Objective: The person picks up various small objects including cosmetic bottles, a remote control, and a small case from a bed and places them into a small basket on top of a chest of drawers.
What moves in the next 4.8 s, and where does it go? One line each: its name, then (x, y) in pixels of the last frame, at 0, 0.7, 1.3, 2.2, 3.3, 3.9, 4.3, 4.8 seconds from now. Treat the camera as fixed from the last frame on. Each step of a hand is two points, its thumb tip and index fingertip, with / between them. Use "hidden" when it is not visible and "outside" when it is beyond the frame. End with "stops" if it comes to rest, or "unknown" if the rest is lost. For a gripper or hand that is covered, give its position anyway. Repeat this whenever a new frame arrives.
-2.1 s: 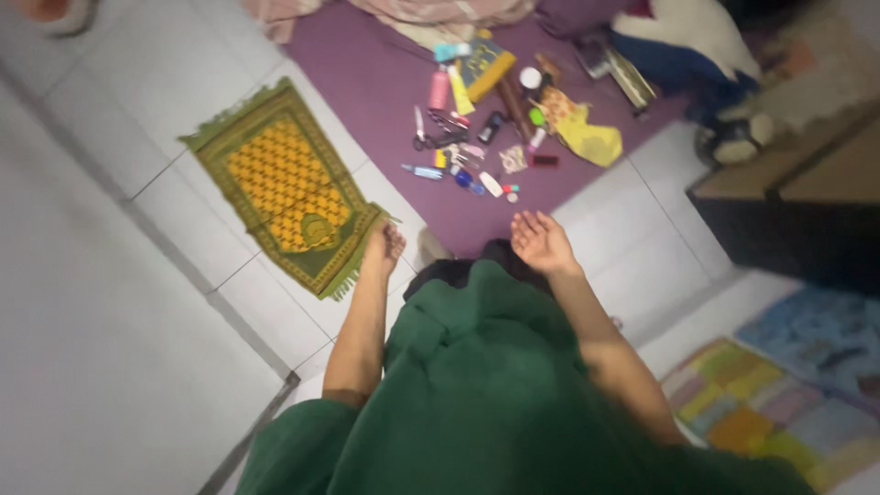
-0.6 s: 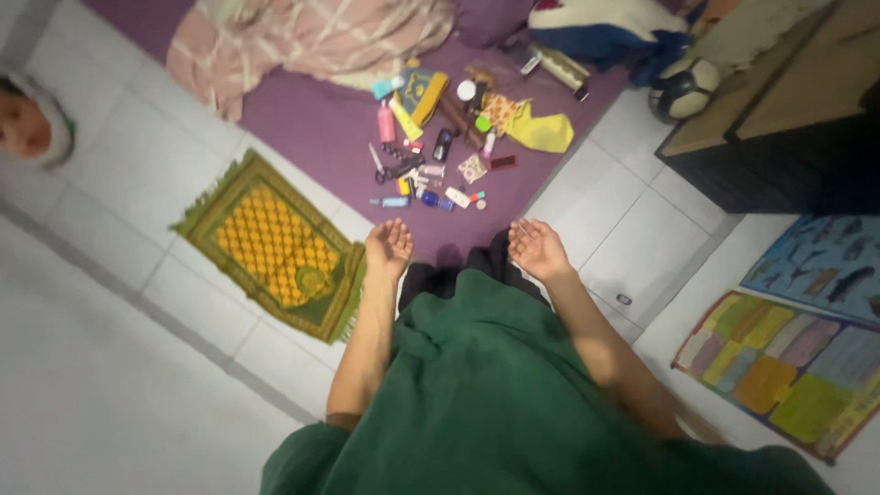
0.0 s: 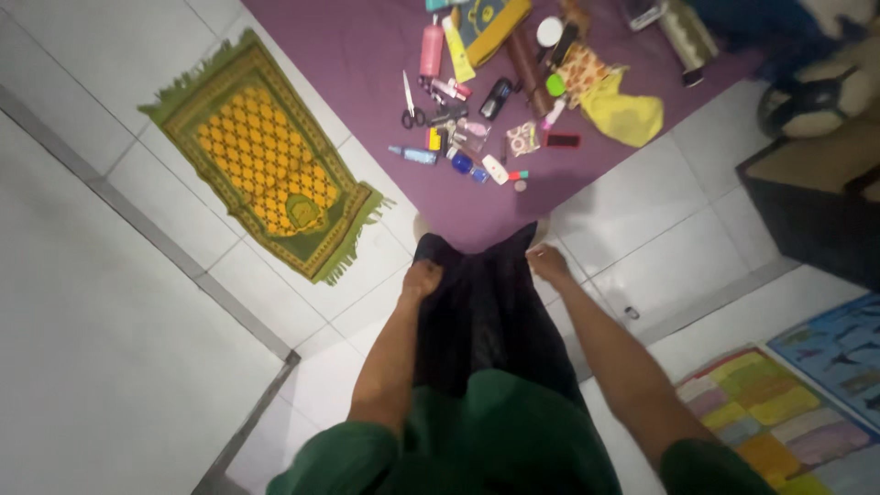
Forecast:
black deodorant bottle: (496, 98) (496, 98) (547, 70) (537, 179) (598, 212) (745, 341) (860, 352) outside
left hand: (439, 265)/(433, 267) (434, 208)/(431, 208) (432, 193)/(431, 200) (434, 156)/(439, 167) (594, 216)/(601, 211) (745, 354)/(765, 347) (870, 352)/outside outside
right hand: (526, 245)/(529, 245) (510, 179)/(515, 183) (524, 85)/(535, 90) (516, 186)/(521, 180) (608, 253)/(587, 246) (766, 365)/(801, 360) outside outside

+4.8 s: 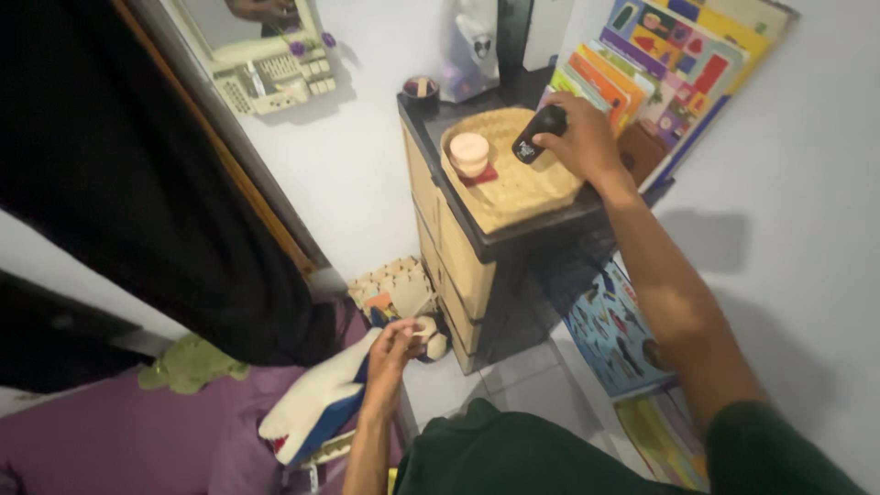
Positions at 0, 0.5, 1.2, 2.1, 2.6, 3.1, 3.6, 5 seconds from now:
black deodorant bottle: (539, 133) (505, 144) (504, 154) (508, 153) (505, 185) stops
left hand: (407, 331)/(415, 325) (384, 328)/(392, 322) (386, 314)/(397, 313) (394, 325)/(403, 326) (377, 339)/(386, 338) (400, 414)/(409, 412) outside outside
right hand: (536, 140)/(547, 103) (492, 140)/(500, 116) (493, 139)/(511, 114) (498, 152)/(503, 114) (497, 139)/(505, 100) unknown

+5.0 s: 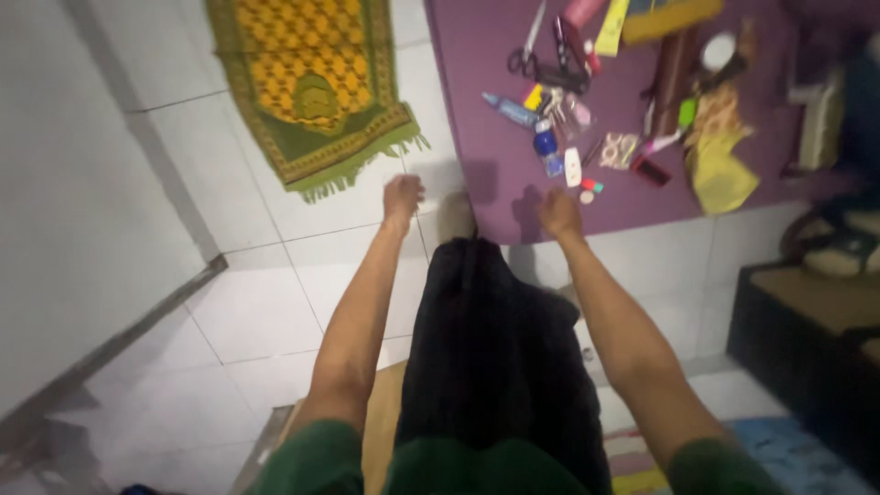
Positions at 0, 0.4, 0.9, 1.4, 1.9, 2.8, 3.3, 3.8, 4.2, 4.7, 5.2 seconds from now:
blue-capped roll-on bottle: (547, 151) (564, 138) (533, 253) outside outside outside outside outside outside outside outside
left hand: (415, 180)/(421, 184) (440, 223)/(446, 229) (460, 287)/(464, 291) (616, 397)/(604, 412) (834, 480)/(789, 485) outside outside outside outside outside outside
right hand: (540, 203)/(549, 198) (550, 163)/(573, 152) (504, 260)/(517, 233) (641, 436)/(649, 421) outside outside outside outside outside outside outside

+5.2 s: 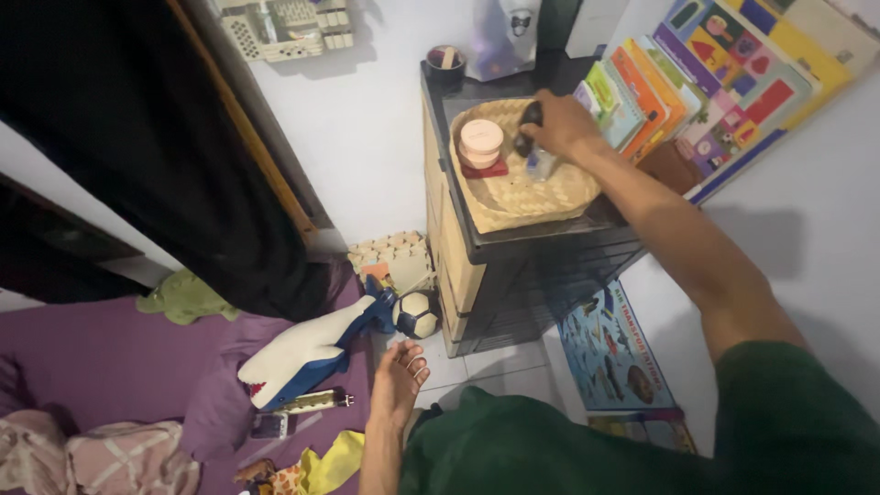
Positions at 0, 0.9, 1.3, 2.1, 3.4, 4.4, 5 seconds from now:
black deodorant bottle: (528, 128) (541, 130) (543, 130) (531, 148) (532, 151) (551, 151) (555, 145)
blue-capped roll-on bottle: (540, 162) (550, 163) (549, 162) (568, 125) (548, 118) stops
left hand: (393, 345)/(410, 346) (388, 342)/(404, 343) (388, 342)/(402, 344) (390, 339)/(404, 341) (387, 348)/(399, 350) (384, 349)/(396, 350) (375, 348)/(387, 350)
right hand: (525, 130)/(540, 107) (541, 140)/(548, 104) (539, 137)/(549, 105) (559, 106)/(574, 101) (535, 152)/(537, 125) (546, 141)/(562, 118) (548, 140)/(573, 111)

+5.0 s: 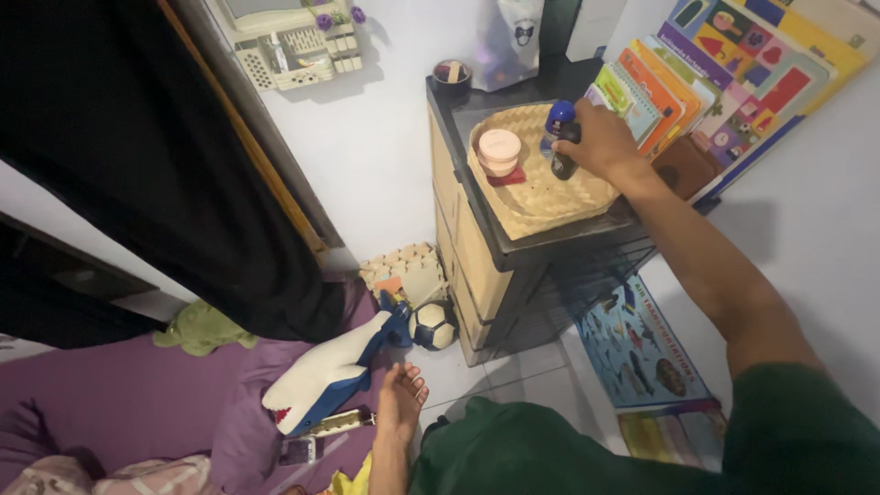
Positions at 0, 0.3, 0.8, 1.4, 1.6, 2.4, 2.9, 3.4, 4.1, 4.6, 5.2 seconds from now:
black deodorant bottle: (565, 151) (554, 258) stops
left hand: (396, 367)/(408, 368) (389, 369)/(401, 371) (391, 413)/(394, 425) outside outside outside outside outside outside outside outside
right hand: (558, 147)/(580, 117) (609, 89)/(641, 57) (462, 399)/(444, 362) outside outside outside outside unknown

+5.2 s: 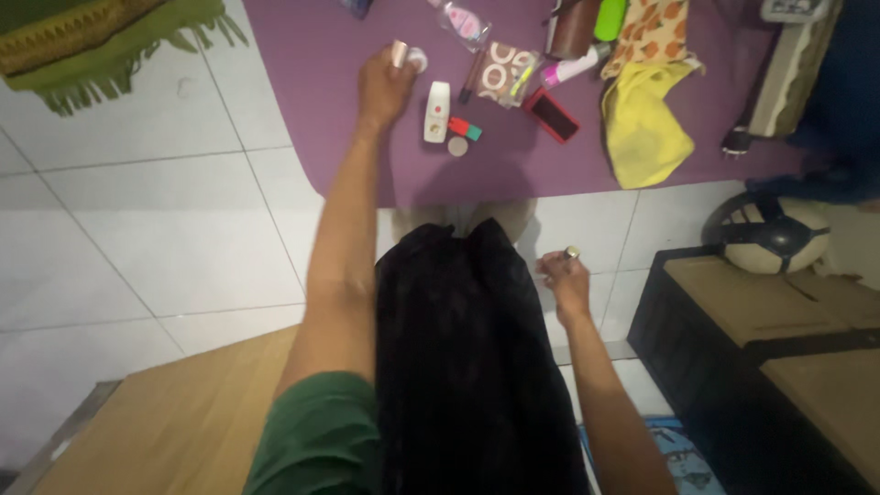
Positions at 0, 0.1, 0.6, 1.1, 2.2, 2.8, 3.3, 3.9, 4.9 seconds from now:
pink lip gloss tube: (397, 58) (397, 66) (506, 296) (865, 443) outside outside hidden hidden outside
small clear bottle with silver cap: (569, 257) (562, 262) (619, 273) outside outside outside hidden hidden hidden
tiny white round jar: (415, 60) (413, 62) (444, 145) hidden hidden hidden hidden hidden hidden
left hand: (407, 60)/(399, 58) (418, 72)/(405, 66) (490, 272)/(500, 283) (772, 382)/(752, 381) outside outside outside outside outside
right hand: (547, 256)/(547, 258) (542, 262)/(542, 265) (612, 270)/(603, 257) outside outside outside unknown

